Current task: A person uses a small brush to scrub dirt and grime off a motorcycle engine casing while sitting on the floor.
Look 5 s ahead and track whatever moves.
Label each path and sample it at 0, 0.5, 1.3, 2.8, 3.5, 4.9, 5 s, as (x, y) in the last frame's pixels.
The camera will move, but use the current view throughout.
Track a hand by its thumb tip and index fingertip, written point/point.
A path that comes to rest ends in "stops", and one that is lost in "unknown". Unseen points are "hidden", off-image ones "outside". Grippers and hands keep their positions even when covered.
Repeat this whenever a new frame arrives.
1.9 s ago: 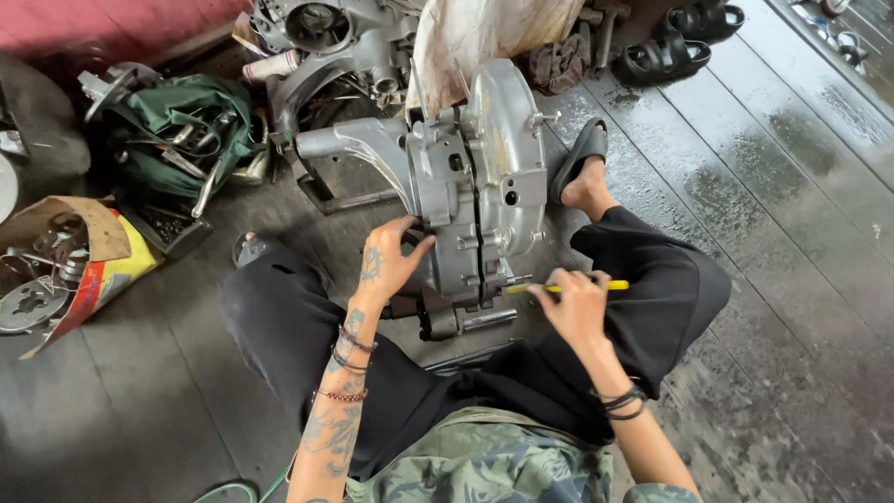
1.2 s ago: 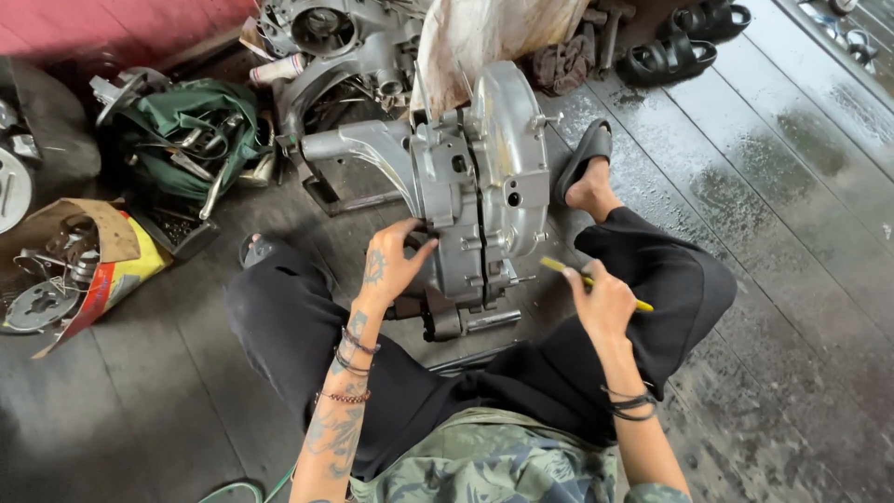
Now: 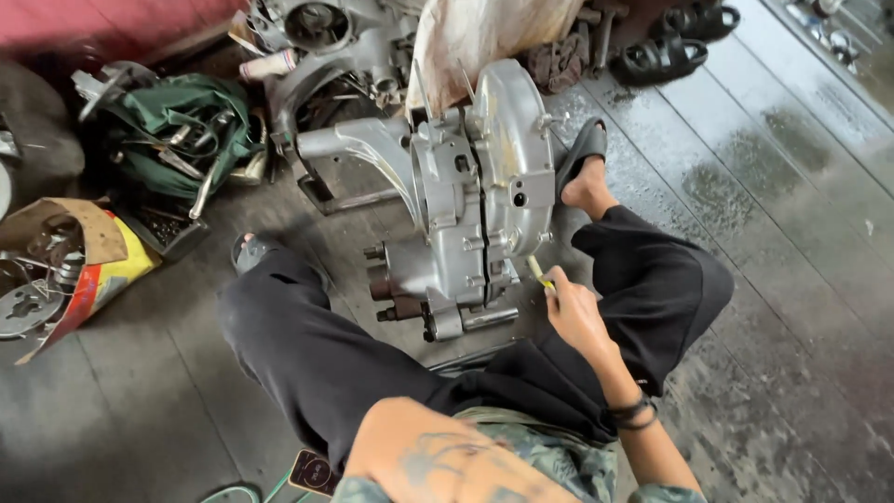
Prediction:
yellow-handled wire brush: (552, 289) (548, 287) (556, 291) (620, 109) (593, 53) (577, 45) (577, 43)
right hand: (550, 294)/(550, 284) (550, 292)/(550, 282) (552, 293)/(556, 285) (556, 148)/(574, 147) (536, 93)/(555, 77) (525, 74)/(548, 72) (528, 67)/(549, 63)

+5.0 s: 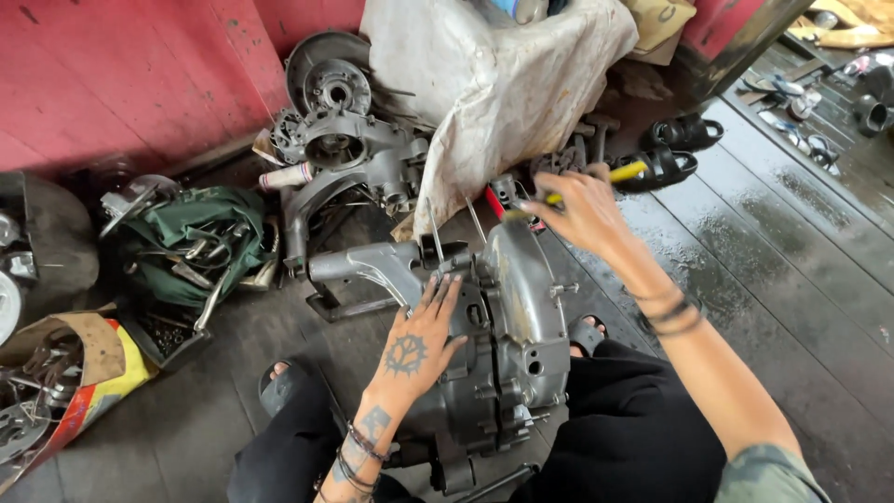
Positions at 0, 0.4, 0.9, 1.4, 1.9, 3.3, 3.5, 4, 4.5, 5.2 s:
yellow-handled wire brush: (576, 193) (589, 196) (602, 201) (585, 195) (574, 190) (618, 223) (623, 263) (644, 346) (643, 322) (659, 320)
left hand: (465, 333)/(459, 272) (466, 332)/(462, 273) (468, 335)/(463, 277) (466, 338)/(459, 274) (466, 338)/(459, 274) (463, 352)/(460, 288) stops
right hand: (527, 210)/(548, 207) (534, 218)/(558, 214) (543, 227)/(567, 221) (531, 221)/(550, 211) (523, 214)/(538, 196) (552, 261)/(564, 257) (560, 291)/(576, 285) (581, 337)/(602, 341) (577, 319)/(599, 322) (594, 333)/(604, 321)

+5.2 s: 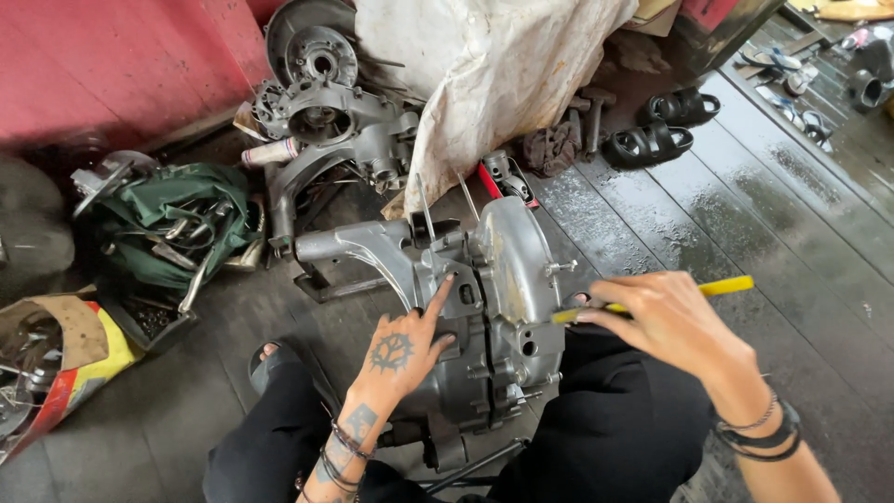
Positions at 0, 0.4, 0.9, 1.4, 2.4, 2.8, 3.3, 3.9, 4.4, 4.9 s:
yellow-handled wire brush: (652, 300) (627, 312) (609, 352) (582, 366) (575, 353) (574, 335) (581, 371) (574, 366) (581, 378) (573, 382)
left hand: (449, 337)/(446, 275) (449, 337)/(446, 279) (446, 340)/(444, 276) (448, 353)/(441, 284) (443, 354)/(444, 284) (443, 353)/(446, 284) (441, 357)/(445, 286) stops
right hand: (586, 315)/(596, 302) (561, 301)/(578, 307) (562, 321)/(558, 301) (576, 363)/(562, 306) (572, 357)/(568, 307) (569, 343)/(565, 294) (575, 374)/(569, 328) (561, 339)/(555, 299) (565, 352)/(558, 313) (563, 359)/(557, 318)

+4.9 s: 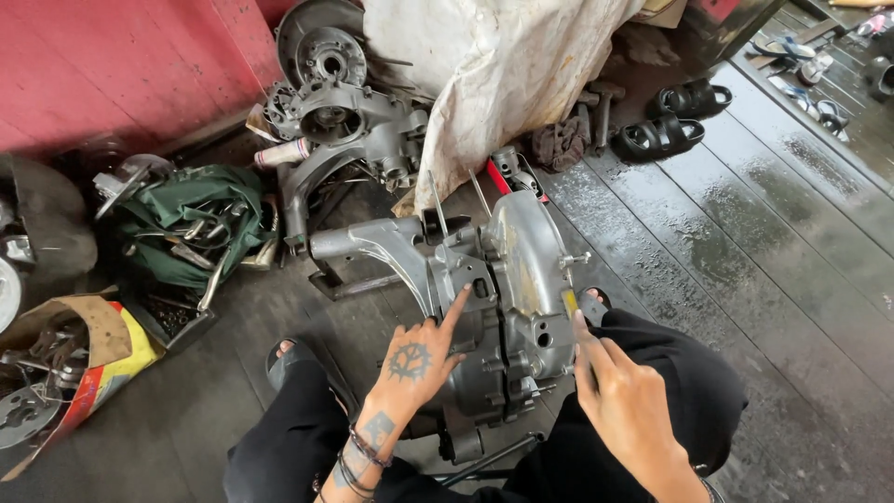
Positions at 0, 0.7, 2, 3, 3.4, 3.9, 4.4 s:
yellow-handled wire brush: (595, 374) (602, 358) (582, 362) (644, 287) stops
right hand: (584, 352)/(577, 312) (584, 329)/(580, 304) (572, 342)/(563, 299) (594, 295)/(588, 288) (590, 298)/(590, 293) (590, 311)/(592, 305) (586, 306)/(584, 301)

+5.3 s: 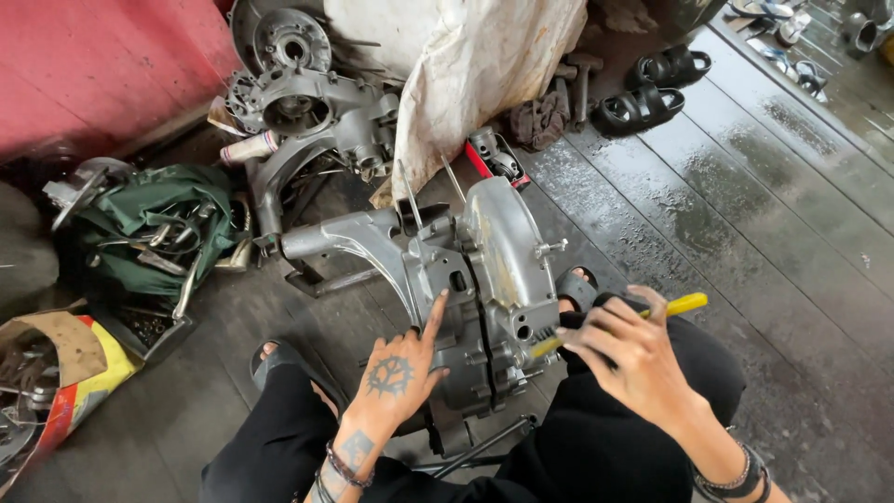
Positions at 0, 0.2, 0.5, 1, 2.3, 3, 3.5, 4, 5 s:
yellow-handled wire brush: (619, 324) (629, 307) (618, 304) (617, 302) (640, 287) (434, 281) (434, 318) (432, 323) (413, 286)
left hand: (443, 367)/(439, 289) (445, 364)/(443, 287) (428, 296)/(409, 259) (438, 271)/(427, 242) (436, 276)/(422, 242) (469, 275)/(483, 242) (479, 303)/(491, 289) (487, 303)/(486, 303) (470, 287)/(467, 290)
right hand: (568, 337)/(566, 336) (568, 321)/(572, 328) (558, 320)/(573, 330) (551, 319)/(567, 329) (585, 291)/(587, 293) (567, 285)/(565, 253) (615, 279)/(614, 247) (612, 278)/(607, 266) (587, 295)/(586, 279)

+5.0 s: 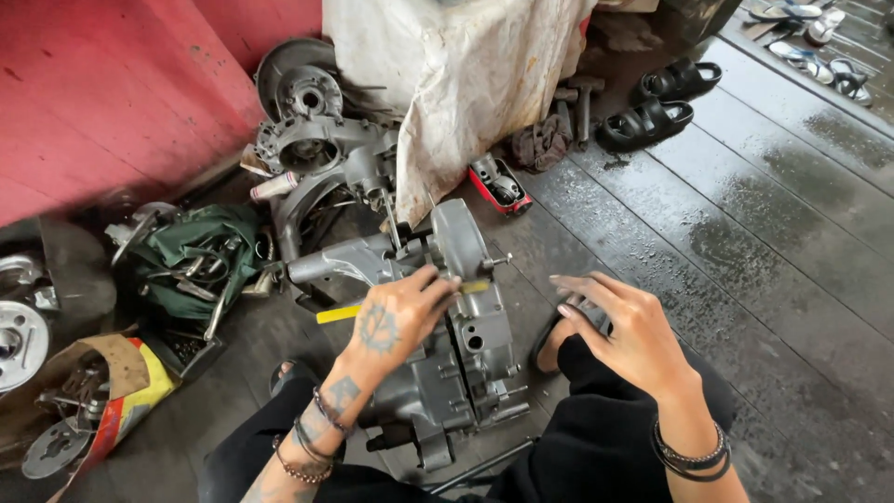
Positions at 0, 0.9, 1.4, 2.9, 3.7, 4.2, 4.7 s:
yellow-handled wire brush: (402, 302) (395, 245) (391, 228) (377, 231) (398, 244) (402, 199) (407, 265)
left hand: (453, 302)/(451, 305) (447, 237)/(444, 236) (442, 224)/(437, 218) (419, 215)/(415, 205) (447, 252)/(442, 244) (444, 226)/(446, 216) (447, 259)/(443, 246)
right hand: (560, 307)/(559, 293) (560, 309)/(557, 300) (515, 347)/(526, 314) (511, 367)/(524, 340) (517, 371)/(527, 343) (524, 377)/(528, 340) (528, 379)/(525, 333)

